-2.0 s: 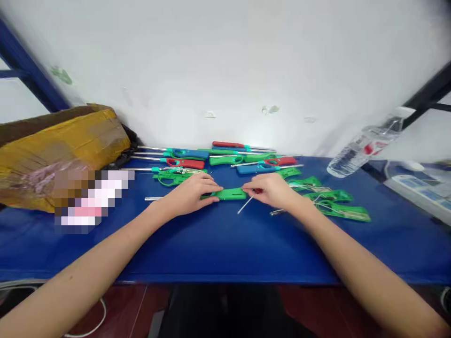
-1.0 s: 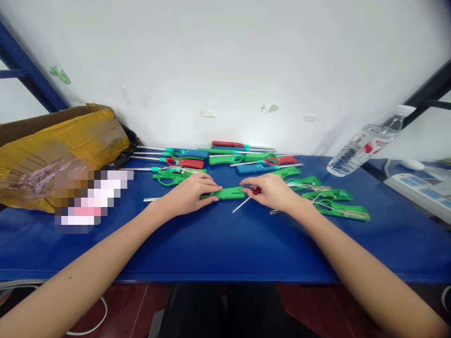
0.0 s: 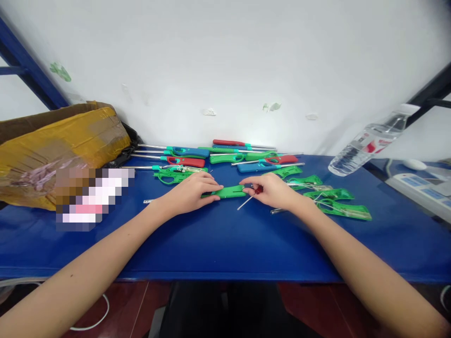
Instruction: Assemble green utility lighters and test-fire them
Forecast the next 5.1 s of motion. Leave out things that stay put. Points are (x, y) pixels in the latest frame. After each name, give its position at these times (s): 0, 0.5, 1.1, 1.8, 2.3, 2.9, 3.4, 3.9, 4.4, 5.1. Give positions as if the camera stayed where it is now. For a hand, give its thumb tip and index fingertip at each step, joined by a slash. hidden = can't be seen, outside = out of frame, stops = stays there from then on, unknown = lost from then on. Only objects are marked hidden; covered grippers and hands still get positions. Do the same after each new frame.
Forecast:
small screwdriver with red and blue handle: (253, 195) (254, 168) (265, 160) (264, 165) (263, 165) (262, 165) (260, 166) stops
right hand: (247, 190)/(240, 186) (256, 165)/(245, 163) (272, 149)/(264, 148) (265, 158)/(258, 156) (264, 159)/(257, 157) (261, 160)/(256, 158) (259, 162)/(253, 160) (255, 166)/(252, 151) (258, 156)/(252, 157) (265, 145)/(256, 154)

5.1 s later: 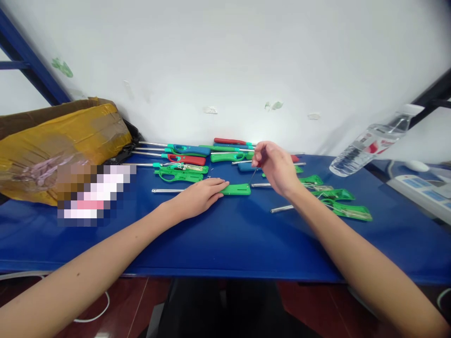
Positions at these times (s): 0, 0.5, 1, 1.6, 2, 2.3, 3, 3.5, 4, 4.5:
right hand: (267, 143)/(257, 152) (272, 137)/(257, 150) (270, 138)/(258, 150) (266, 138)/(258, 151) (258, 150)/(261, 156) (262, 145)/(256, 153) (263, 142)/(254, 150) (266, 136)/(257, 152) (257, 150)/(255, 155) (262, 146)/(255, 153)

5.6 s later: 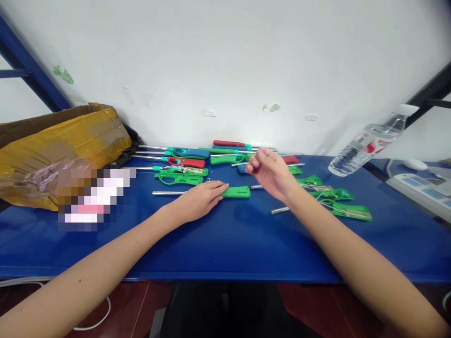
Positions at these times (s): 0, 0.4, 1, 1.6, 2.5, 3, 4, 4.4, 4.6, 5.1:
right hand: (259, 151)/(261, 160) (262, 148)/(257, 155) (265, 144)/(260, 155) (259, 152)/(258, 159) (257, 158)/(257, 161) (265, 146)/(257, 159) (266, 146)/(266, 160) (264, 146)/(260, 157) (262, 151)/(254, 158) (260, 156)/(257, 161)

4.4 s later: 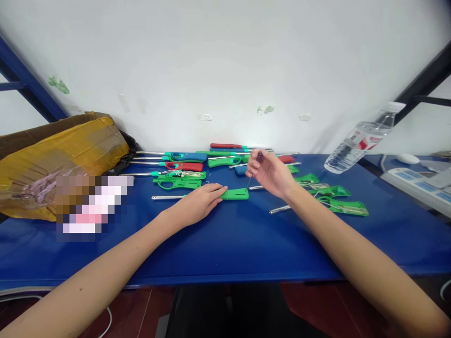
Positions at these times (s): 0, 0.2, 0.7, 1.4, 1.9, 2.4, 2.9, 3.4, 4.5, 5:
small screwdriver with red and blue handle: (254, 169) (252, 170) (252, 171) (253, 170) (253, 172) (253, 173) (254, 175) (260, 169) (244, 179) (243, 180)
right hand: (259, 148)/(256, 159) (257, 153)/(250, 160) (255, 158)/(253, 163) (260, 153)/(251, 160) (259, 155)/(251, 159) (262, 153)/(256, 165) (260, 156)/(251, 166) (260, 153)/(253, 167) (247, 179)/(243, 178) (230, 205)/(224, 187)

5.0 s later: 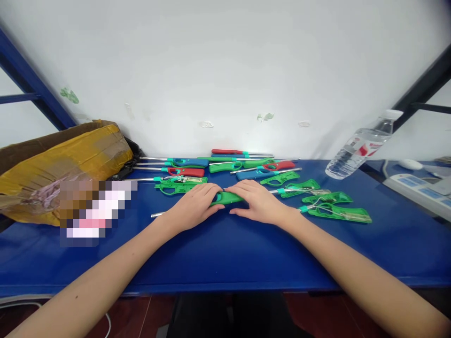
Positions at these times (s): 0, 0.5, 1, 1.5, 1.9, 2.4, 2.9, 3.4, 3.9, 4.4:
green utility lighter: (220, 199) (229, 171) (226, 181) (227, 177) (226, 177) (225, 178) (227, 181) (224, 180) (220, 183) (215, 180)
left hand: (224, 208)/(224, 195) (210, 183)/(211, 181) (206, 169)/(212, 174) (205, 172)/(210, 172) (207, 171)/(207, 178) (209, 172)/(211, 171) (214, 184)/(218, 171) (209, 172)/(215, 172) (206, 172)/(214, 171) (200, 167)/(206, 162)
right hand: (231, 211)/(225, 192) (242, 175)/(236, 186) (243, 181)/(238, 175) (248, 173)/(244, 170) (244, 178)/(242, 173) (246, 175)/(242, 173) (248, 171)/(242, 172) (244, 175)/(240, 173) (238, 186)/(232, 182) (256, 162)/(238, 169)

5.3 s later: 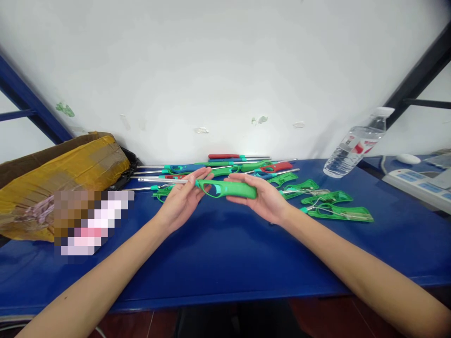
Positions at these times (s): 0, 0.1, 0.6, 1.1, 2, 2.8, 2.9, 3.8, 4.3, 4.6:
green utility lighter: (214, 188) (210, 189) (220, 201) (227, 185) (226, 198) (226, 198) (226, 198) (225, 191) (208, 185) (180, 170)
left hand: (197, 174)/(207, 170) (193, 171)/(204, 167) (205, 179)/(220, 178) (204, 179)/(217, 180) (224, 195)/(234, 201) (224, 197)/(234, 198) (225, 196)/(233, 197) (230, 215)/(233, 190) (213, 193)/(222, 179) (187, 176)/(191, 167)
right hand: (244, 177)/(233, 175) (237, 187)/(223, 187) (230, 207)/(225, 213) (233, 197)/(231, 197) (230, 208)/(229, 212) (229, 209)/(225, 206) (229, 210)/(226, 207) (241, 186)/(237, 189) (240, 190)/(233, 188) (239, 195)/(233, 191)

